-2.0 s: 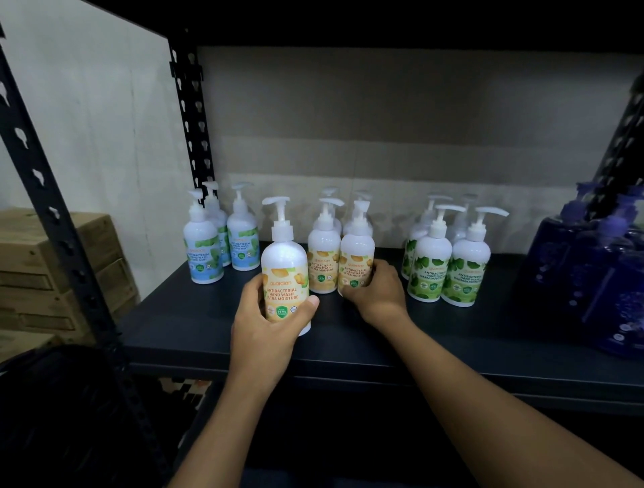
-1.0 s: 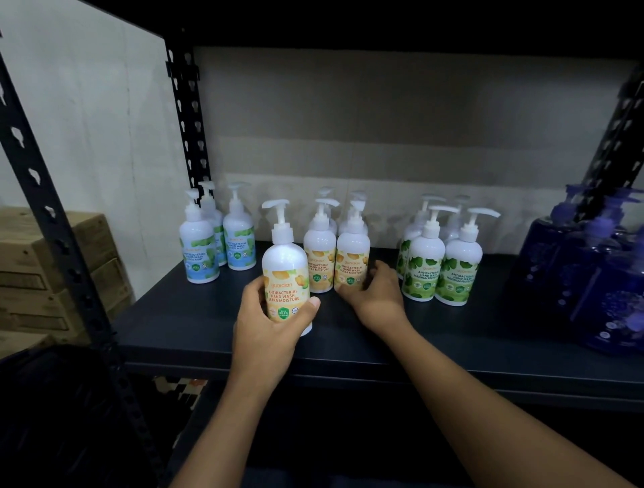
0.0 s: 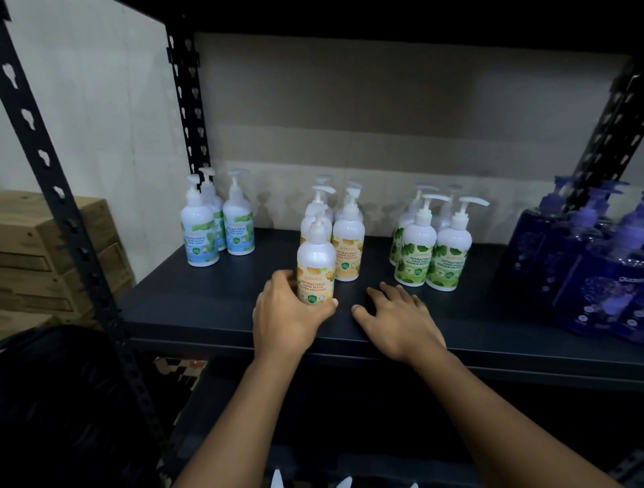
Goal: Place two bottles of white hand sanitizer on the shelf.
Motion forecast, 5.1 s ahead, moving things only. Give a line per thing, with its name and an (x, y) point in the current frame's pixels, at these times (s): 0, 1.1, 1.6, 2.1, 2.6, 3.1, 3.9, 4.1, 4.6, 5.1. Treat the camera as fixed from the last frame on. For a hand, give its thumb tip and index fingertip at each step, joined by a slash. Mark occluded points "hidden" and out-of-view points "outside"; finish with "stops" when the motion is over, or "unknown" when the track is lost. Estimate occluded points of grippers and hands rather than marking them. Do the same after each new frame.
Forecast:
white pump bottle with orange label: (316, 267) (314, 253) stops
white pump bottle with blue label: hidden hidden outside outside outside outside (371, 453) (366, 408) (344, 391) (345, 394)
white pump bottle with green label: hidden hidden outside outside outside outside (442, 470) (440, 429) (421, 405) (427, 392)
left hand: (341, 300)/(300, 277) (335, 280)/(292, 270) (334, 356)/(305, 324) outside outside outside (380, 449)/(377, 429) (386, 402)/(372, 375) (328, 367)/(364, 374) (379, 405)/(362, 379)
right hand: (356, 304)/(369, 285) (356, 303)/(369, 287) (398, 374)/(394, 366) outside outside outside (434, 467)/(437, 450) (431, 422)/(424, 397) (421, 372)/(390, 372) (405, 412)/(406, 390)

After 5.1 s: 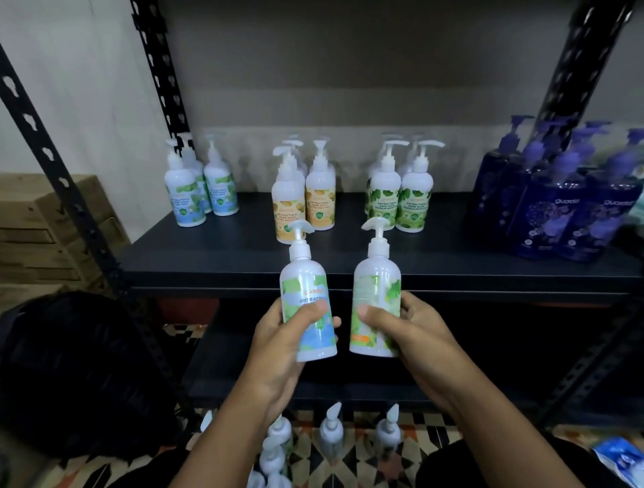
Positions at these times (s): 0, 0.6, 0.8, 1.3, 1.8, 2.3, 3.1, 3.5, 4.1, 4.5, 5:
white pump bottle with blue label: (307, 304) (299, 309) (302, 308) (321, 249) (319, 222) (316, 225) (316, 225) (314, 225) (269, 231) (187, 205) (213, 215)
white pump bottle with green label: (376, 300) (379, 302) (381, 300) (401, 252) (390, 213) (389, 213) (390, 206) stops
left hand: (332, 307)/(324, 295) (326, 323)/(311, 304) (323, 320)/(315, 301) (356, 266)/(327, 250) (342, 236)/(328, 220) (340, 237)/(324, 222) (339, 237)/(324, 222) (338, 238)/(322, 223) (298, 242)/(274, 231) (213, 217)/(190, 204) (234, 227)/(212, 221)
right hand: (355, 312)/(361, 301) (359, 322)/(368, 302) (357, 318)/(372, 296) (375, 271)/(396, 250) (367, 229)/(385, 216) (374, 243)/(396, 224) (377, 234)/(394, 223) (377, 231)/(394, 220) (328, 232)/(339, 224) (289, 249)/(318, 242) (283, 251)/(316, 234)

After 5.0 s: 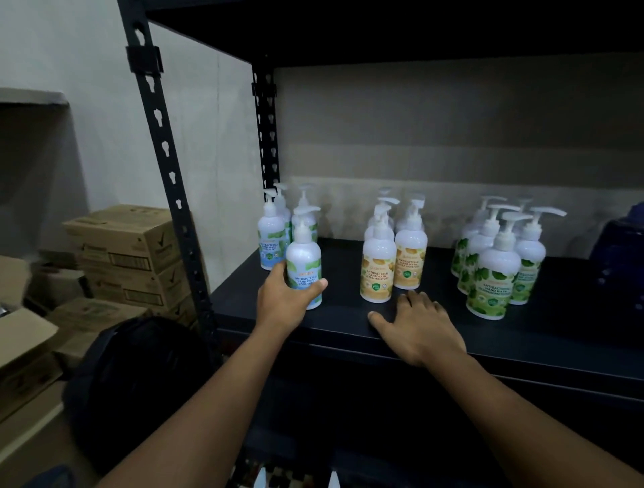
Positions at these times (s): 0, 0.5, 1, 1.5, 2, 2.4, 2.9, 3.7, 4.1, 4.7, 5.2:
white pump bottle with blue label: (304, 267) (300, 258) (299, 242) stops
white pump bottle with blue label: outside outside outside outside outside outside outside outside outside (445, 456) (403, 454)
white pump bottle with green label: outside outside outside outside outside outside outside outside outside (506, 469) (501, 474)
left hand: (324, 281)/(302, 272) (315, 281)/(287, 276) (311, 261)/(291, 267) (308, 258)/(290, 265) (313, 281)/(293, 283) (366, 423)/(354, 408) outside outside outside (459, 449)/(449, 427) (392, 420)/(422, 433)
right hand: (372, 311)/(402, 294) (372, 312)/(400, 300) (371, 309)/(398, 302) (370, 309)/(397, 302) (371, 315)/(397, 297) (435, 430)/(436, 389) outside outside outside (499, 465)/(508, 447) (514, 452)/(479, 445)

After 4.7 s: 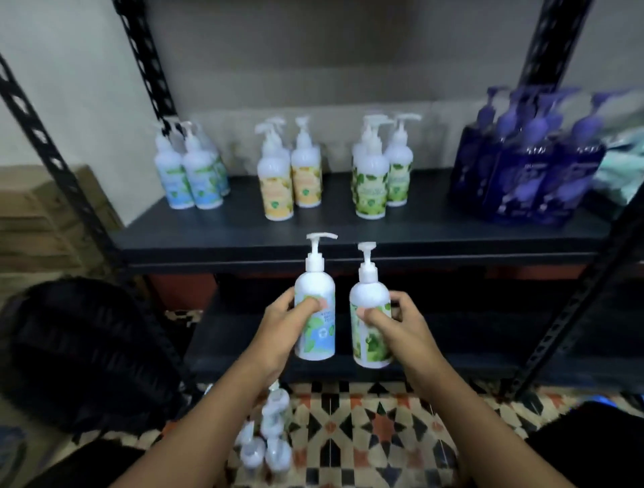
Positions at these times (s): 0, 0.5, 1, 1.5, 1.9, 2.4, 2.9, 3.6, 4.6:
white pump bottle with blue label: (315, 310) (272, 306) (286, 302) (312, 294) (333, 239) (328, 196) (328, 197) (328, 206) (272, 214)
white pump bottle with green label: (370, 317) (350, 311) (349, 301) (381, 292) (407, 229) (410, 185) (409, 188) (404, 183) (402, 182)
left hand: (326, 304)/(326, 296) (263, 286)/(294, 296) (300, 314)/(294, 295) (344, 307)/(321, 286) (368, 255)/(338, 239) (351, 212)/(336, 197) (354, 210)/(336, 199) (350, 220)/(336, 206) (297, 223)/(278, 214)
right hand: (359, 312)/(369, 301) (344, 285)/(337, 296) (341, 329)/(346, 296) (368, 311)/(375, 286) (387, 253)/(403, 224) (392, 201)/(414, 180) (389, 220)/(417, 188) (392, 208)/(414, 189) (332, 201)/(340, 186)

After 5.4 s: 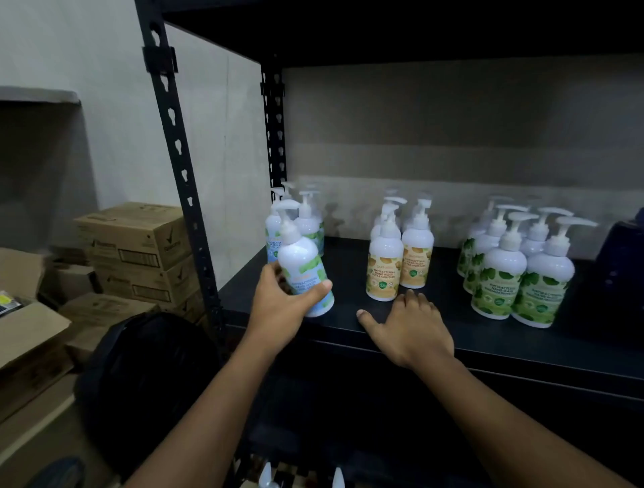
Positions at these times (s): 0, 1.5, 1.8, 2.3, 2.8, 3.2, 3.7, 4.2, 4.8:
white pump bottle with blue label: (303, 270) (270, 245) stops
left hand: (329, 286)/(301, 265) (283, 263)/(260, 264) (283, 264)/(259, 264) (301, 300)/(277, 296) (356, 472)/(344, 462) outside outside outside outside
right hand: (362, 309)/(402, 294) (361, 310)/(401, 296) (361, 309)/(401, 295) (372, 324)/(395, 321) (437, 472)/(436, 470) outside outside outside outside

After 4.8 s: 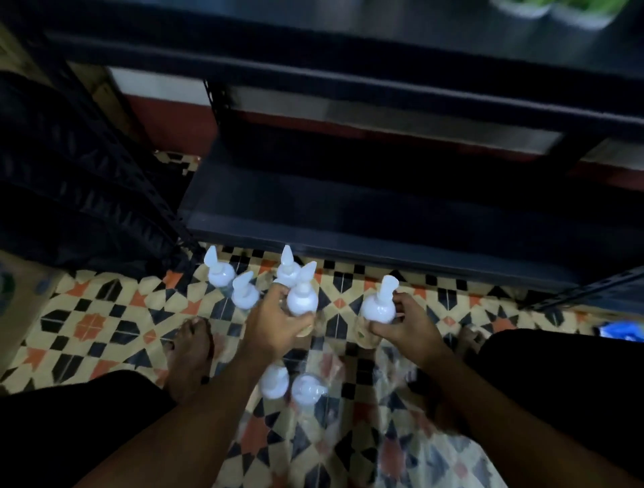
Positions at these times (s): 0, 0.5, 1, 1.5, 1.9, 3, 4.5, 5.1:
white pump bottle with orange label: (302, 301) (349, 75) (385, 132) (388, 125) (361, 89) outside outside outside
white pump bottle with orange label: (377, 310) (498, 105) (556, 109) (567, 102) (576, 74) outside outside outside
left hand: (313, 317)/(297, 302) (349, 15)/(332, 16) (395, 44)/(418, 90) (340, 7)/(420, 96) (397, 103)/(375, 83) outside outside outside
right hand: (367, 327)/(381, 303) (484, 86)/(492, 72) (581, 41)/(468, 88) (600, 35)/(468, 82) (498, 123)/(471, 109) outside outside (424, 8)/outside

